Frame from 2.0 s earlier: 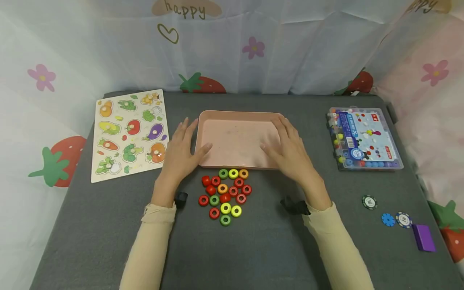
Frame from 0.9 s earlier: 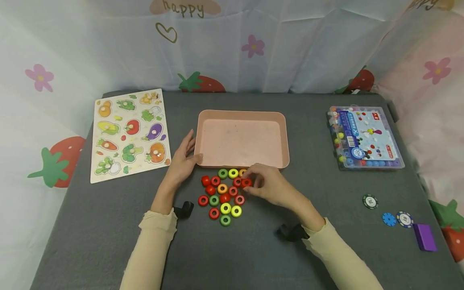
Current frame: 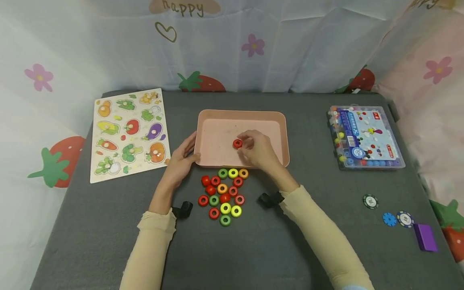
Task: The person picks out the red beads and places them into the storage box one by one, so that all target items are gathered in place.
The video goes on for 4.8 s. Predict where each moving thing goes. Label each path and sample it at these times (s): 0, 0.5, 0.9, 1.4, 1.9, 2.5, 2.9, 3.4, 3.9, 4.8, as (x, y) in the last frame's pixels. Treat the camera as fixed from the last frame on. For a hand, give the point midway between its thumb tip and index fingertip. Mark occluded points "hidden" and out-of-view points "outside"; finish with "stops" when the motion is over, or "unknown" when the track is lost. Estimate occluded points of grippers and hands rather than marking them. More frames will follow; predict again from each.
red ring bead: (238, 182) (238, 182) (238, 182) (242, 184) (254, 150) (250, 144) stops
red ring bead: (233, 192) (233, 192) (233, 192) (233, 192) (233, 192) (233, 192) (233, 192) (233, 192) (233, 186) (253, 152)
right hand: (237, 144) (230, 172) (232, 182) (234, 184) (245, 153) (245, 144) (245, 144) (227, 186) (227, 184) (248, 152)

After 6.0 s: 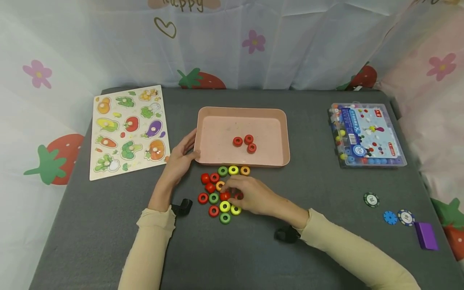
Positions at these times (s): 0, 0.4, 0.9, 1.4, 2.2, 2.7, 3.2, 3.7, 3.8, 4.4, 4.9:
red ring bead: (225, 195) (231, 171) (242, 156) (238, 151) stops
red ring bead: (239, 197) (239, 197) (239, 197) (239, 197) (239, 198) (236, 173) (250, 151) (249, 153) stops
right hand: (223, 194) (228, 170) (238, 154) (241, 151) (234, 194) (232, 173) (244, 152) (248, 153) (247, 153) (230, 167) (206, 188)

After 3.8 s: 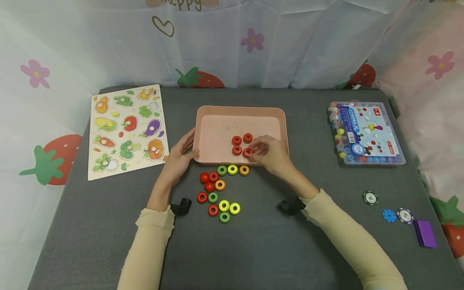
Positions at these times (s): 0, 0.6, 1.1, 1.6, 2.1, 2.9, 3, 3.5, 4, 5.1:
red ring bead: (210, 187) (210, 187) (210, 187) (208, 189) (210, 186) (248, 140) (248, 140) (247, 146) stops
red ring bead: (204, 177) (204, 177) (204, 177) (204, 177) (204, 177) (204, 177) (204, 177) (204, 177) (204, 177) (209, 161)
right hand: (246, 152) (229, 167) (205, 188) (204, 188) (204, 185) (241, 141) (241, 141) (239, 144) (216, 164) (205, 162)

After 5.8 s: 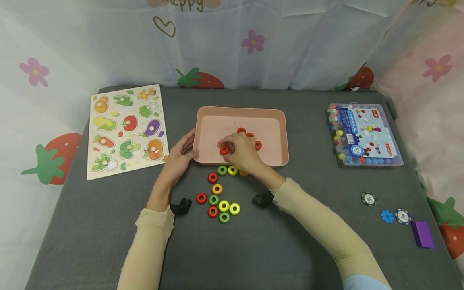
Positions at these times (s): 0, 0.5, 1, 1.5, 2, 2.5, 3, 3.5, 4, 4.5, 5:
red ring bead: (212, 178) (212, 178) (213, 179) (204, 187) (206, 173) (233, 145) stops
red ring bead: (202, 198) (202, 198) (202, 198) (202, 198) (202, 198) (202, 198) (202, 198) (201, 198) (205, 177) (240, 138) (240, 141)
right hand: (219, 150) (217, 164) (210, 178) (205, 183) (203, 174) (228, 144) (218, 152) (198, 198) (202, 177) (233, 139) (235, 142)

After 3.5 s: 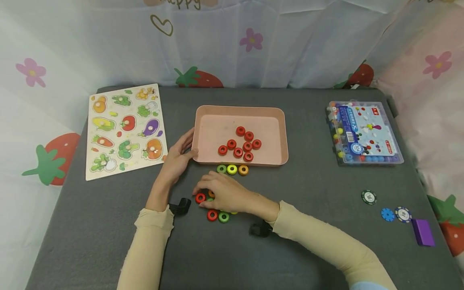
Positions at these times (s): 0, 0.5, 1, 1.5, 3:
red ring bead: (200, 197) (204, 177) (239, 137) (240, 140) (238, 142)
red ring bead: (212, 215) (212, 215) (212, 215) (212, 215) (245, 139)
right hand: (197, 198) (201, 176) (232, 138) (234, 141) (238, 141)

